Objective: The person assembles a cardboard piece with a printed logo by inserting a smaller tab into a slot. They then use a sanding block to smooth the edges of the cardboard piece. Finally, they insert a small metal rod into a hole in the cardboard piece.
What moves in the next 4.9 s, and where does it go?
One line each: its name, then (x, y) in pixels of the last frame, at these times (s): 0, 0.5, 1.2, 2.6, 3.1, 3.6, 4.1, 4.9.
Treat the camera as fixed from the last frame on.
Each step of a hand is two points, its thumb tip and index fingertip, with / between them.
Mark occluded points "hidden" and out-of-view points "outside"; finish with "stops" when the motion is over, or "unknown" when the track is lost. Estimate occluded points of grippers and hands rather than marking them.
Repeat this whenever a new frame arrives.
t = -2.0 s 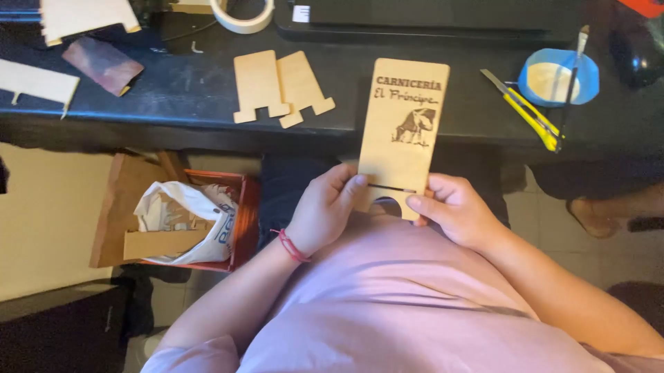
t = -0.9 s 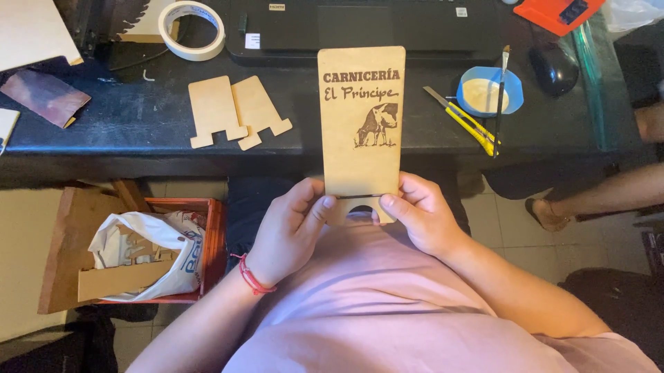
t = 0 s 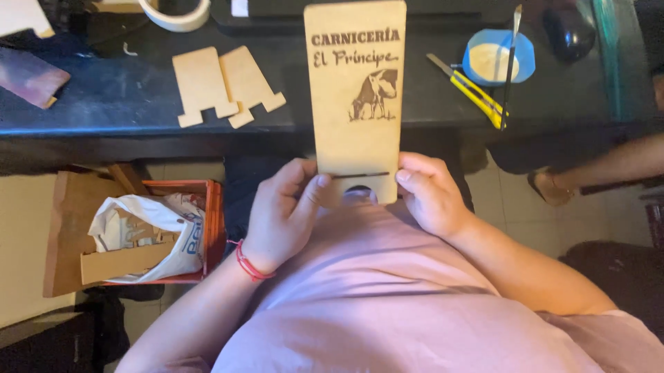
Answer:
cardboard panel with cow logo: (357, 104) (380, 112) (325, 136) (9, 173) (108, 139) (176, 122) (210, 107) (262, 102)
small notched cardboard tab: (202, 84) (202, 84) (202, 84) (175, 122) (235, 178) (272, 173) (292, 166) (300, 178)
left hand: (322, 174)/(327, 179) (336, 193)/(331, 193) (354, 187)/(346, 204) (94, 187)/(74, 163) (157, 173)/(191, 153) (200, 162)/(238, 149) (230, 144)/(257, 128) (263, 141)/(303, 123)
right hand: (393, 172)/(381, 187) (387, 180)/(379, 183) (370, 191)/(368, 199) (202, 135)/(195, 138) (278, 196)/(264, 202) (301, 190)/(297, 191) (319, 189)/(314, 186) (318, 210)/(314, 203)

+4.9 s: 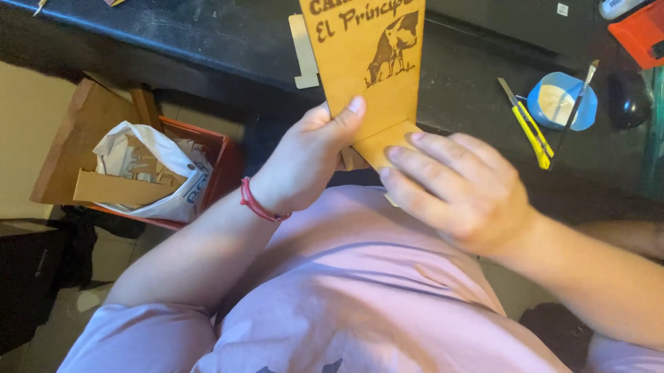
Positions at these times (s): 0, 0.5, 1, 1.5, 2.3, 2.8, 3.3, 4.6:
cardboard panel with cow logo: (368, 64) (369, 70) (430, 73) (445, 84) (451, 118) (450, 139) (421, 127) (342, 163)
small notched cardboard tab: (394, 148) (391, 160) (398, 153) (405, 174) (391, 196) (387, 195) (398, 187) (379, 130)
left hand: (360, 102)/(393, 99) (360, 109)/(389, 95) (376, 174)/(368, 76) (378, 209)/(374, 100) (372, 228)/(383, 152) (368, 211)/(380, 172) (369, 199)/(376, 153) (361, 152)/(376, 133)
right hand: (396, 185)/(390, 177) (448, 197)/(473, 101) (432, 181)/(404, 135) (436, 208)/(418, 150) (408, 228)/(408, 183) (398, 224)/(405, 194) (397, 201)/(406, 186) (394, 167)/(388, 201)

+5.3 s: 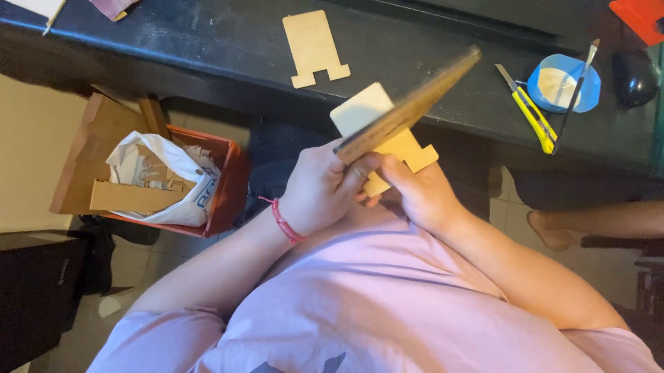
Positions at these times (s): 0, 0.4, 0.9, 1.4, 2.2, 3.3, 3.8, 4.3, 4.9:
cardboard panel with cow logo: (405, 109) (406, 115) (258, 56) (236, 40) (212, 39) (247, 42) stops
small notched cardboard tab: (384, 137) (381, 126) (415, 114) (418, 87) (409, 86) (420, 82) (411, 81) stops
small notched cardboard tab: (313, 46) (313, 46) (313, 46) (313, 46) (313, 46) (316, 45) (339, 79) (393, 140) (385, 142)
left hand: (378, 157)/(373, 163) (375, 150)/(395, 120) (282, 87)/(293, 79) (233, 66)/(240, 61) (223, 70)/(195, 42) (305, 100)/(305, 82) (289, 62)/(292, 61) (363, 122)/(372, 111) (340, 136)/(377, 103)
right hand: (379, 158)/(364, 173) (381, 152)/(367, 162) (419, 129)/(414, 136) (422, 111)/(407, 132) (414, 116)/(405, 126) (422, 119)/(407, 127) (397, 131)/(374, 147) (403, 147)/(392, 150) (398, 144)/(390, 160)

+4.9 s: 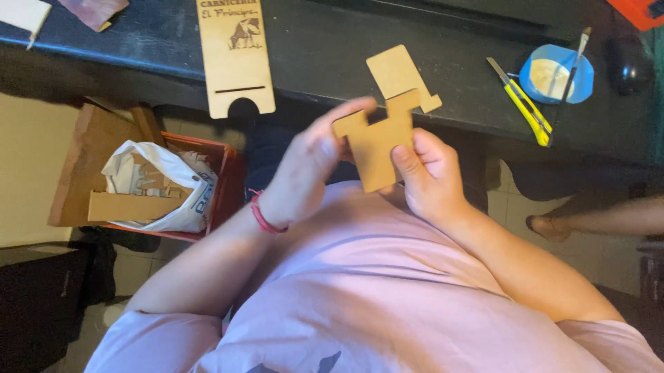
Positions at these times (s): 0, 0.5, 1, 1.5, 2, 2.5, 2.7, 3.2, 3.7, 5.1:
cardboard panel with cow logo: (234, 52) (234, 52) (240, 47) (268, 52) (299, 59) (312, 67) (361, 107) (364, 86) (385, 104) (365, 78)
small notched cardboard tab: (379, 144) (348, 148) (380, 114) (359, 145) (360, 143) (363, 145) (373, 157) (364, 151) (363, 144) (351, 169)
left hand: (332, 141)/(369, 105) (336, 185)/(348, 162) (197, 76)/(226, 99) (313, 129)/(312, 113) (330, 124)/(342, 123) (319, 137)/(330, 127) (324, 133)/(324, 97) (312, 139)/(331, 102) (334, 161)/(354, 148) (343, 208)/(338, 139)
right hand: (393, 145)/(386, 161) (382, 169)/(364, 167) (402, 153)/(392, 150) (388, 167)/(388, 176) (393, 167)/(389, 173) (394, 165)/(393, 172) (394, 167)/(388, 172) (398, 167)/(394, 169) (394, 162)/(389, 165) (378, 188)/(385, 149)

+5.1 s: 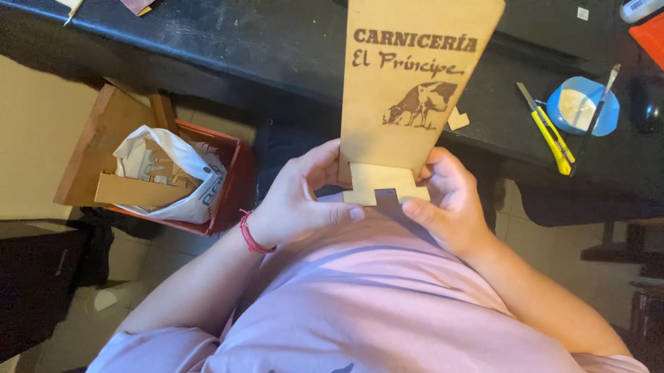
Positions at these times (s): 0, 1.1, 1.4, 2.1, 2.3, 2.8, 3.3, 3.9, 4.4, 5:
cardboard panel with cow logo: (405, 93) (408, 113) (402, 231) (362, 196) (370, 196) (453, 145) (466, 160) (340, 155) (338, 152) (329, 155)
small notched cardboard tab: (383, 181) (380, 183) (372, 134) (384, 131) (390, 133) (373, 149) (367, 151) (401, 142) (413, 163) (406, 164)
left hand: (373, 220)/(373, 151) (368, 200)/(373, 167) (371, 202)/(366, 182) (363, 216)/(382, 153) (365, 196)/(370, 145) (360, 193)/(343, 103) (354, 195)/(354, 119) (379, 189)/(372, 167) (376, 174)/(353, 166) (363, 166)/(342, 158)
right hand: (405, 203)/(413, 165) (396, 196)/(407, 186) (406, 180)/(416, 186) (397, 170)/(398, 205) (399, 176)/(402, 208) (398, 179)/(396, 206) (403, 174)/(398, 204) (370, 191)/(377, 213) (372, 194)/(385, 219) (373, 194)/(378, 213)

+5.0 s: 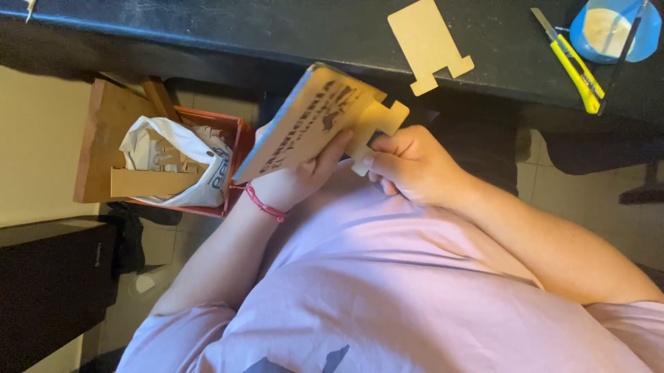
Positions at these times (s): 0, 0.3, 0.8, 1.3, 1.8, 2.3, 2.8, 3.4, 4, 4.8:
cardboard panel with cow logo: (309, 124) (154, 51) (150, 40) (185, 34) (259, 42) (279, 42) (312, 30) (323, 33) (293, 148) (287, 78)
small notched cardboard tab: (427, 44) (427, 44) (427, 44) (409, 64) (355, 128) (356, 133) (362, 118) (360, 120) (356, 127) (470, 12)
small notched cardboard tab: (371, 126) (361, 114) outside stops
left hand: (347, 132)/(325, 126) (224, 75)/(208, 61) (200, 83)/(199, 130) (232, 81)/(226, 60) (269, 84)/(305, 55) (283, 85)/(315, 53) (309, 73)/(334, 40) (313, 65)/(345, 48) (351, 131)/(332, 95) (300, 110)/(283, 90)
right hand: (364, 162)/(370, 182) (378, 168)/(384, 187) (354, 31)/(339, 43) (407, 103)/(394, 90) (368, 181)/(352, 174) (365, 188)/(350, 176) (365, 159)/(348, 153) (356, 155)/(340, 149) (367, 134)/(362, 146) (492, 23)/outside

